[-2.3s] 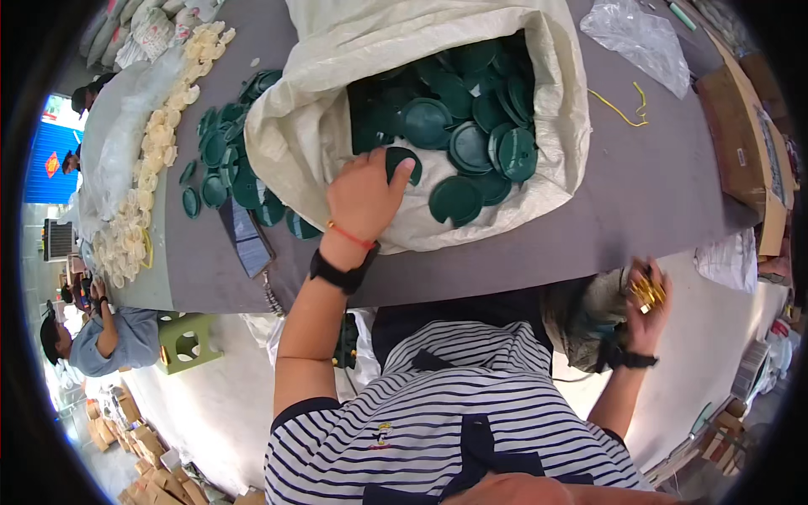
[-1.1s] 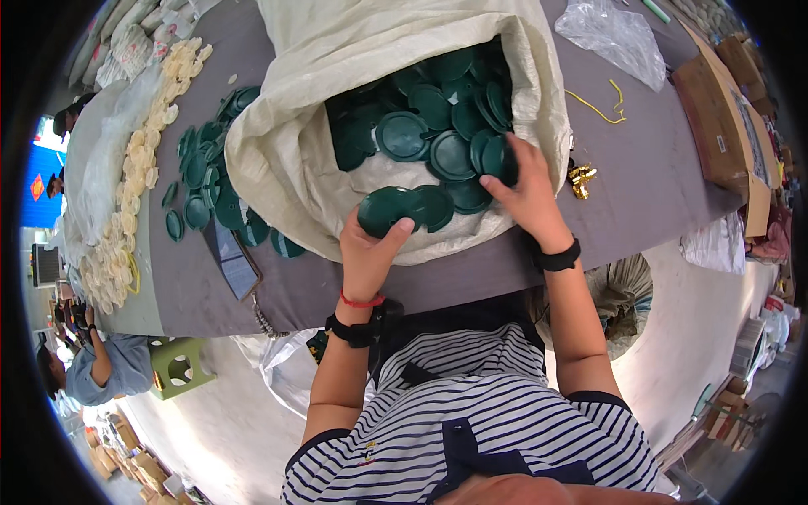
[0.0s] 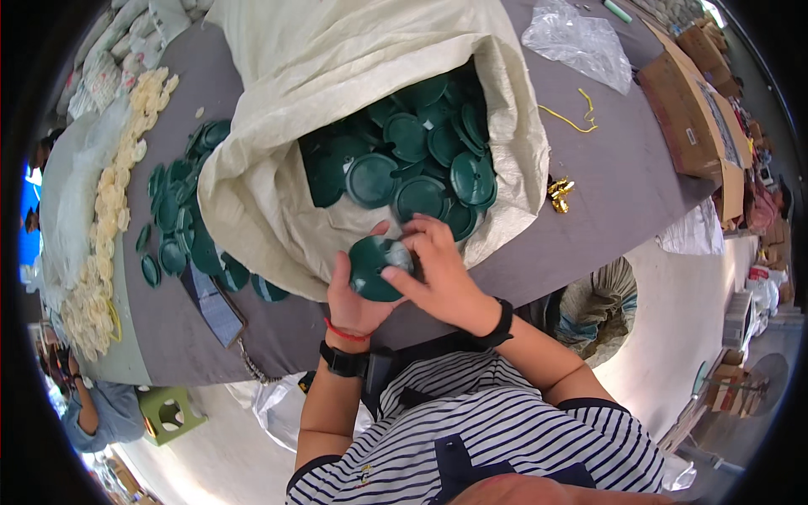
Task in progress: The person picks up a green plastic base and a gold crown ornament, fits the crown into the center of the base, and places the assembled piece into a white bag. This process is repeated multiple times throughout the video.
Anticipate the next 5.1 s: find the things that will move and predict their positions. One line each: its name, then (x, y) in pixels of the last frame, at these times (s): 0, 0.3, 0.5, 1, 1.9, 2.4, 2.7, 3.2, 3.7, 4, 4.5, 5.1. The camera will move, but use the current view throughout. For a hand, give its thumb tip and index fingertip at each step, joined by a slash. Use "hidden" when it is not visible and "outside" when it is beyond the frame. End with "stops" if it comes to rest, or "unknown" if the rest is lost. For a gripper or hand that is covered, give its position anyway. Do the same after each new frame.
stack of green plastic bases: (379, 268) (380, 264) (384, 263) (376, 265) (445, 301) (459, 296) (463, 299) stops
bunch of gold crown ornaments: (559, 193) (559, 193) (559, 193) (559, 193) (556, 183) (540, 189) (540, 189) (548, 240) (552, 242) (552, 241) (550, 241) (558, 240)
left hand: (341, 251)/(383, 223) (347, 251)/(387, 223) (344, 248)/(390, 220) (343, 250)/(386, 225) (453, 320)/(445, 261) (461, 308)/(467, 263) (470, 312)/(473, 265) (475, 313)/(477, 265) (480, 315)/(481, 266) (481, 316)/(483, 266) stops
right hand: (397, 270)/(406, 237) (482, 186)/(490, 172) (493, 179)/(495, 174) (471, 180)/(480, 173) (550, 187)/(570, 174) (540, 195)/(550, 183) (545, 200)/(550, 185) (547, 253)/(555, 229) (558, 249)/(571, 227) (559, 241)/(564, 229) (574, 228)/(571, 225) (553, 247)/(565, 228)

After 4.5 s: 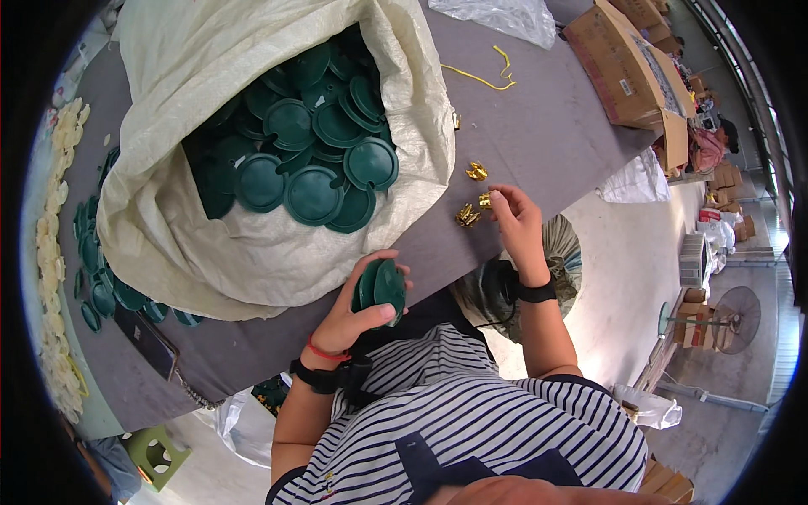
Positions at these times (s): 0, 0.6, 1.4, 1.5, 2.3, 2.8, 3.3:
right hand: (497, 195)/(494, 192) (475, 219)/(487, 196) (489, 209)/(493, 189) (506, 201)/(507, 188) (479, 215)/(482, 197) (483, 210)/(486, 190) (476, 205)/(484, 172)

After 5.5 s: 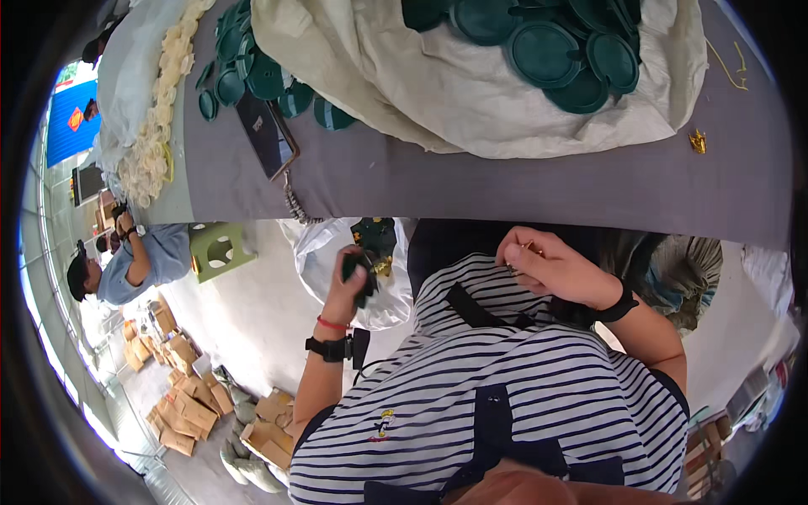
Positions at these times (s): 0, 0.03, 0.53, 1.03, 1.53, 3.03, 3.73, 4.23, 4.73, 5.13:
stack of green plastic bases: (360, 278) (357, 274) (451, 258) (483, 241) (491, 224) (469, 239) (492, 239) (501, 220) (486, 229) (484, 233)
bunch of gold crown ornaments: (528, 252) (519, 261) (501, 264) (525, 260) (523, 238) (513, 249) (520, 246) (524, 243) (508, 250) (506, 252)
left hand: (370, 271)/(366, 249) (358, 260)/(355, 248) (444, 249)/(475, 208) (470, 214)/(513, 194) (510, 244)/(517, 196) (464, 226)/(502, 179) (509, 250)/(508, 193) (520, 226)/(532, 196) (497, 221)/(511, 211) (495, 230)/(509, 216)
right hand: (508, 249)/(506, 266) (510, 245)/(507, 264) (490, 277)/(502, 246) (517, 267)/(528, 243) (503, 255)/(514, 237) (506, 267)/(513, 233) (513, 233)/(515, 228) (522, 251)/(526, 226) (516, 270)/(523, 224) (506, 271)/(525, 247)

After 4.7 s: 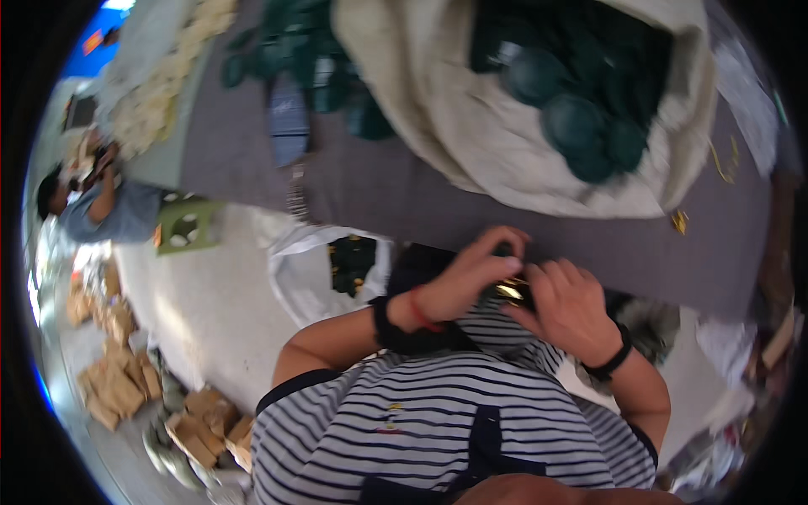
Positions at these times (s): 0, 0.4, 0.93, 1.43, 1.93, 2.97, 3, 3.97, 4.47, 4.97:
stack of green plastic bases: (500, 268) (500, 271) (493, 285) (491, 274) (490, 273) (338, 260) (337, 258) hidden hidden hidden
left hand: (514, 262)/(523, 257) (513, 270)/(522, 260) (505, 309)/(507, 272) (513, 280)/(516, 259) (504, 286)/(509, 259) (351, 259)/(348, 255) (346, 255)/(343, 254) (457, 221)/(458, 203) (446, 306)/(446, 303) (468, 288)/(459, 297)
right hand: (513, 310)/(532, 270) (504, 309)/(525, 292) (513, 287)/(509, 330) (500, 311)/(527, 296) (488, 313)/(514, 295) (514, 262)/(518, 254) (515, 257)/(520, 248) (590, 255)/(593, 244) (565, 305)/(568, 296) unknown

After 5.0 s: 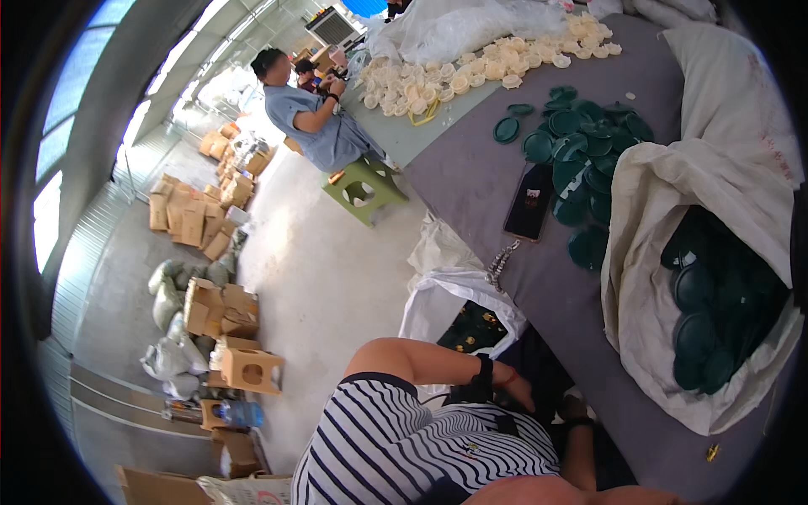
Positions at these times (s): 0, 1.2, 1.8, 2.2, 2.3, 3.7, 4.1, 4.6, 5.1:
gold crown ornament: (712, 452) (712, 452) (712, 452) (713, 449) (708, 443) (515, 371) hidden hidden hidden
gold crown ornament: hidden (747, 413) (747, 413) (747, 413) (747, 413) hidden hidden (713, 446) (641, 418)
green plastic base: hidden hidden (499, 375) (582, 391) (611, 392) (510, 360) hidden hidden hidden
green plastic base: (694, 338) (694, 338) (694, 338) (694, 338) (694, 338) (694, 338) (694, 338) (694, 337) (641, 399)
left hand: (536, 410)/(522, 412) (548, 416)/(544, 425) (534, 338)/(551, 379) (594, 368)/(614, 384) (620, 367)/(640, 378) (514, 383)/(538, 362) (578, 416)/(612, 394) (692, 357)/(717, 316) (642, 395)/(678, 371)

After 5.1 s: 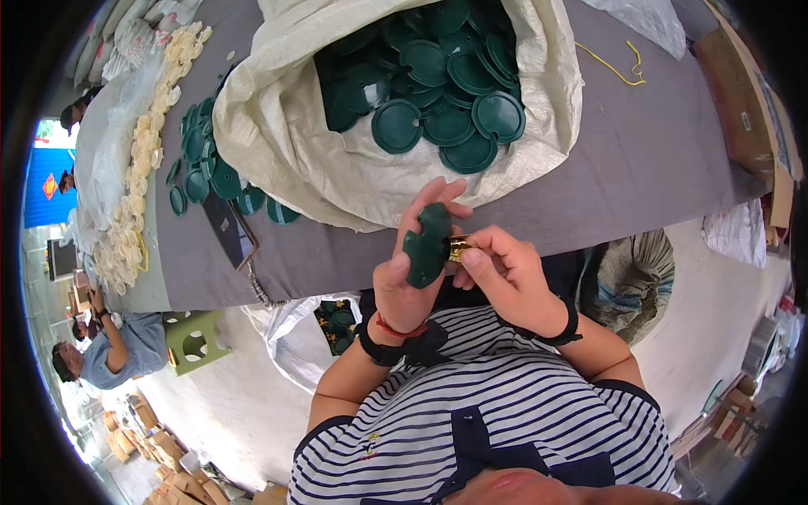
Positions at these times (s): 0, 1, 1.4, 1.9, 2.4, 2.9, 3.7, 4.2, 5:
gold crown ornament: (458, 249) (435, 289) (446, 319) (436, 320) (441, 323) (335, 346) hidden hidden hidden
green plastic base: (427, 245) (418, 296) (423, 318) (424, 318) (428, 316) (324, 348) hidden hidden hidden
green plastic base: (396, 126) (396, 126) (396, 126) (396, 126) (396, 126) (396, 126) (389, 121) (440, 244) (451, 271)
gold crown ornament: hidden hidden hidden hidden hidden hidden (579, 185) (472, 253) (464, 268)
left hand: (402, 255)/(440, 179) (357, 223)/(433, 246) (375, 218)/(448, 251) (396, 228)/(446, 268) (357, 283)/(437, 279) (329, 341)/(335, 340) (409, 148)/(395, 126) (436, 269)/(441, 249) (457, 297)/(460, 266)
right hand: (468, 256)/(461, 250) (446, 320)/(463, 298) (458, 327)/(476, 306) (442, 339)/(469, 321) (441, 309)/(460, 344) (546, 191)/(540, 216) (577, 195)/(584, 175) (466, 273)/(475, 236) (467, 272)/(470, 269)

